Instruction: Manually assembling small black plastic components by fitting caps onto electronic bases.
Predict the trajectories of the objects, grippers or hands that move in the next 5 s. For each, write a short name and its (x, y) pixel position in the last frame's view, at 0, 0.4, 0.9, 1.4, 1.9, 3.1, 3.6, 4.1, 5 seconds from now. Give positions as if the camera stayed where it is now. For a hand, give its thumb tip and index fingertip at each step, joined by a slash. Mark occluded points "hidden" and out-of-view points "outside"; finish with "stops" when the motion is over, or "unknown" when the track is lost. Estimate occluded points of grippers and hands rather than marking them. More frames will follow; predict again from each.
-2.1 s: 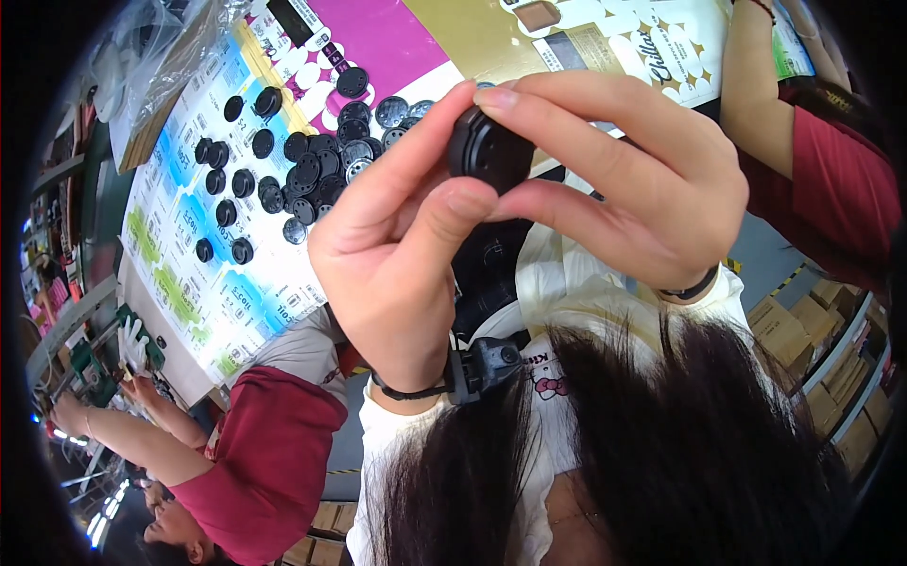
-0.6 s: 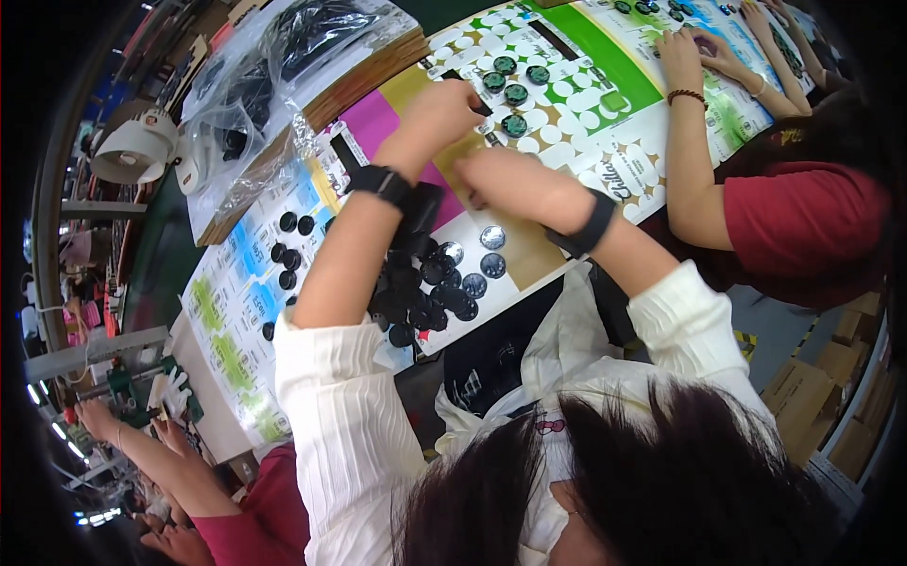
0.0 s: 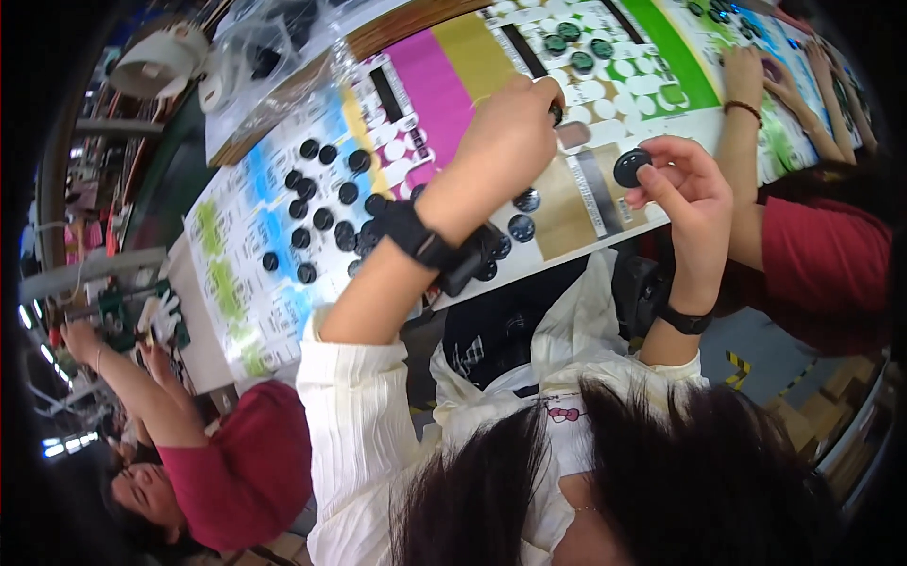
black base with green circuit board: (556, 112) (462, 227) (449, 254) (442, 275) (442, 276) hidden (294, 194) stops
round black cap: (632, 168) (486, 230) (465, 252) (468, 278) (465, 280) hidden (293, 193) stops
black base with green circuit board: hidden hidden hidden hidden hidden hidden hidden (544, 162) (518, 214)
round black cap: hidden hidden hidden hidden hidden (534, 197) (576, 173) (568, 171) (547, 228)
left hand: (560, 126)/(554, 102) (501, 222)/(504, 181) (461, 260)/(456, 196) (452, 312)/(449, 216) (456, 300)/(451, 218) (336, 159)/(327, 133) (544, 80)/(541, 66) (561, 158)/(572, 140) (523, 236)/(522, 167)
right hand: (642, 170)/(641, 146) (537, 212)/(526, 182) (513, 251)/(491, 199) (500, 297)/(469, 238) (499, 297)/(467, 242) (546, 202)/(524, 185) (595, 180)/(590, 155) (595, 179)/(588, 134) (555, 263)/(567, 186)

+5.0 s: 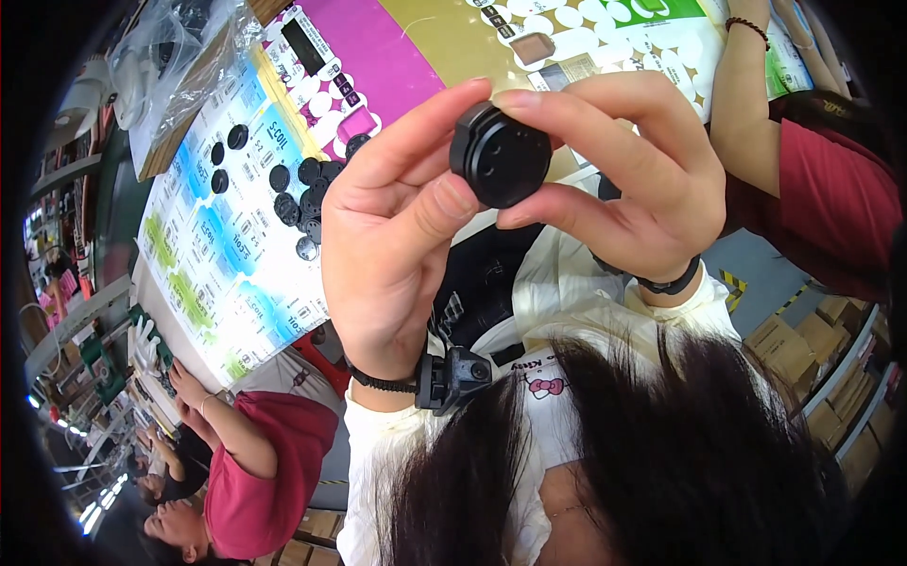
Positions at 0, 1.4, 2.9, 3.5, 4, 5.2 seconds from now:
black base with green circuit board: (469, 149) (444, 171) (477, 176) (338, 114) (285, 97) (285, 97)
round black cap: (510, 161) (477, 186) (484, 190) (339, 117) (285, 97) (285, 97)
black base with green circuit board: hidden hidden hidden hidden outside (499, 190)
round black cap: hidden hidden hidden (471, 168) (524, 187) (554, 181)
left hand: (466, 185)/(459, 85) (443, 187)/(432, 115) (477, 192)/(469, 149) (291, 95)/(287, 71) outside (450, 189)/(464, 89)
right hand: (526, 212)/(527, 99) (510, 203)/(480, 134) (501, 205)/(476, 150) (505, 189)/(474, 158) (535, 196)/(525, 181) (549, 201)/(559, 94)

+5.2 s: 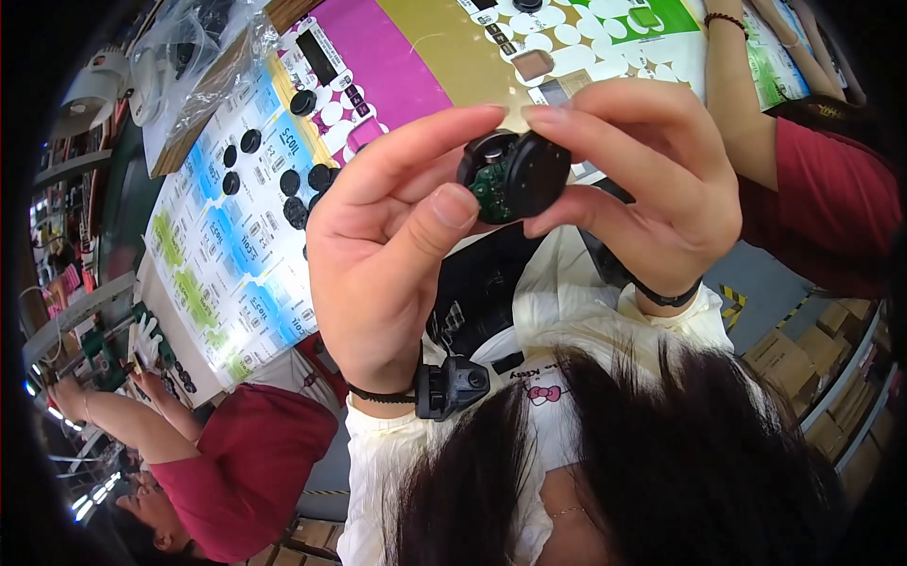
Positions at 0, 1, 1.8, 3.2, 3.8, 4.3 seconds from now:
black base with green circuit board: (489, 177) (473, 184) (474, 186) (240, 171) stops
round black cap: (537, 174) (505, 197) (506, 198) (240, 171) stops
round black cap: hidden hidden hidden (454, 205) (515, 212) (620, 69)
left hand: (450, 187)/(465, 102) (455, 208)/(456, 124) (457, 215)/(454, 134) (244, 177)/(236, 159) outside (508, 70)/(501, 40)
right hand: (542, 203)/(546, 104) (529, 218)/(517, 143) (533, 218)/(523, 146) (488, 224)/(454, 191) (522, 225)/(510, 205) (600, 93)/(580, 47)

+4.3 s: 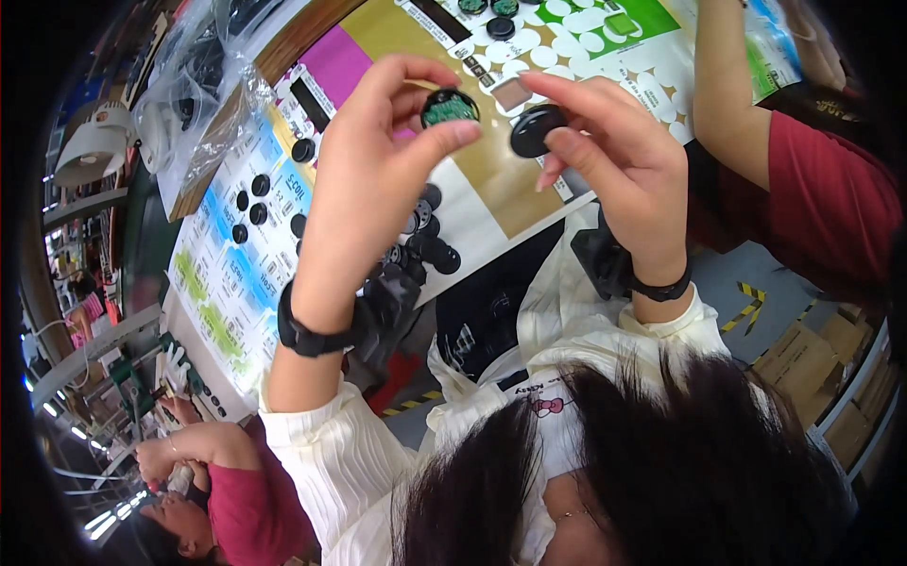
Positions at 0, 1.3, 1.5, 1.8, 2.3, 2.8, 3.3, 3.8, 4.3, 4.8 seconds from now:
black base with green circuit board: (449, 112) (397, 273) (399, 280) (397, 256) (414, 280) (254, 214) stops
round black cap: (537, 130) (426, 280) (427, 286) (419, 260) (418, 285) (254, 214) stops
black base with green circuit board: hidden hidden hidden hidden hidden hidden hidden (474, 25) (365, 243) (371, 245)
round black cap: hidden hidden hidden hidden hidden (346, 218) (403, 117) (567, 49) (443, 192) (448, 247)
left hand: (467, 122)/(458, 91) (399, 269)/(421, 176) (402, 279)/(426, 185) (424, 247)/(423, 186) (425, 276)/(421, 260) (267, 235)/(251, 214) (403, 41)/(387, 26) (490, 27)/(492, 35) (360, 212)/(415, 191) (399, 214)/(413, 176)
right hand: (556, 132)/(530, 88) (488, 282)/(442, 215) (483, 288)/(440, 223) (472, 243)/(445, 195) (436, 275)/(424, 258) (366, 202)/(356, 195) (437, 117)/(439, 108) (584, 76)/(595, 64) (494, 208)/(460, 192) (498, 238)/(465, 190)

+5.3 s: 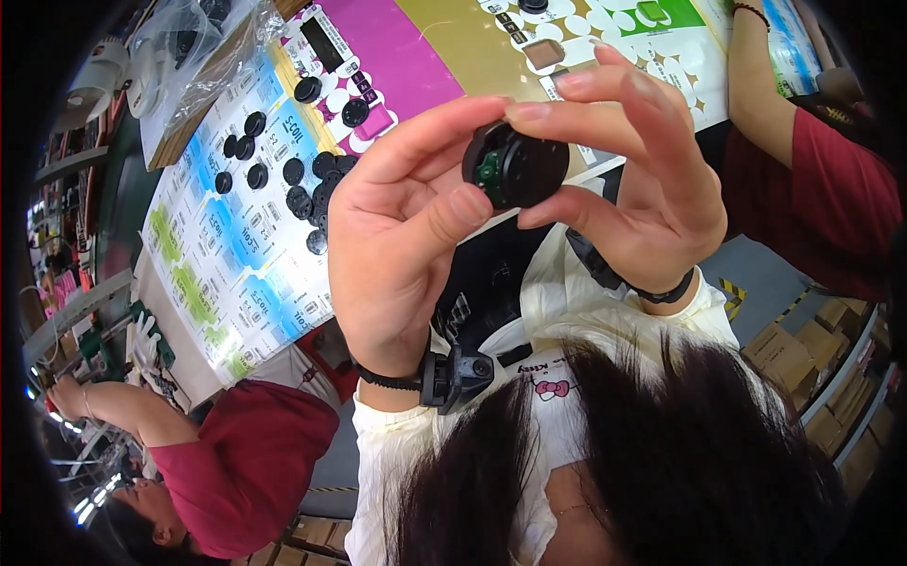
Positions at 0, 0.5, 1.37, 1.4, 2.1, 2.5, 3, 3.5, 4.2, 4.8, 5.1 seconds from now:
black base with green circuit board: (489, 164) (489, 161) (448, 174) (443, 175) (241, 242) (244, 240) stops
round black cap: (533, 167) (527, 171) (462, 179) (455, 183) (242, 242) (244, 240) stops
black base with green circuit board: hidden hidden hidden hidden hidden hidden hidden (508, 76) (398, 160) (413, 168) (417, 170)
round black cap: (354, 112) (354, 112) (354, 112) (354, 112) (353, 114) (384, 79) (577, 97) (561, 97) (451, 154) (438, 171) (438, 173)
left hand: (477, 189)/(480, 93) (495, 210)/(491, 105) (465, 181)/(457, 138) (457, 183)/(452, 144) (255, 239)/(234, 223) (346, 53)/(333, 29) outside (485, 116)/(482, 72) (437, 150)/(400, 108) (438, 207)/(431, 112) (444, 207)/(434, 116)
right hand: (532, 211)/(596, 48) (522, 217)/(627, 45) (492, 186)/(481, 109) (487, 189)/(476, 114) (366, 119)/(346, 101) (394, 78)/(390, 73) (578, 104)/(567, 92) (562, 129)/(547, 66) (489, 166)/(464, 115) (484, 207)/(456, 121) (484, 212)/(454, 130)

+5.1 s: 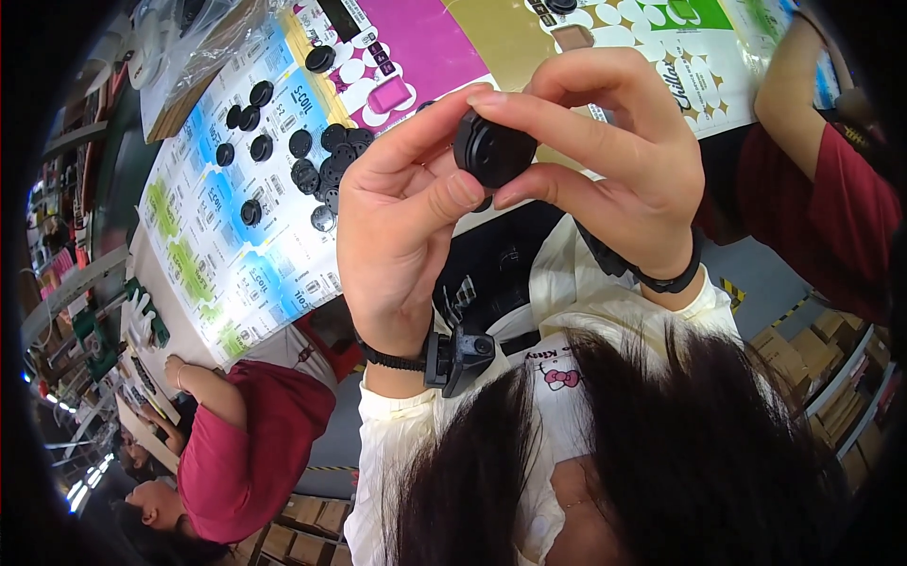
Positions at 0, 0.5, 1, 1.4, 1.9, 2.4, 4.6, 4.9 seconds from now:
black base with green circuit board: (469, 143) (459, 154) (228, 201) (225, 196) (221, 187) hidden hidden hidden
round black cap: (503, 149) (464, 161) (232, 201) (228, 196) (221, 187) hidden hidden hidden
black base with green circuit board: hidden hidden hidden hidden hidden (556, 66) (483, 179) (480, 195)
round black cap: hidden hidden hidden hidden (624, 43) (595, 74) (518, 190) (495, 195)
left hand: (476, 188)/(467, 89) (468, 170)/(449, 123) (236, 199)/(227, 179) (257, 163)/(238, 146) outside (572, 71)/(575, 38) (516, 214)/(498, 120) (507, 201)/(507, 148)
right hand: (515, 196)/(497, 105) (490, 171)/(459, 128) (384, 142)/(368, 125) (354, 136)/(346, 126) (643, 45)/(636, 32) (619, 64)/(611, 30) (575, 220)/(517, 145) (543, 237)/(529, 164)

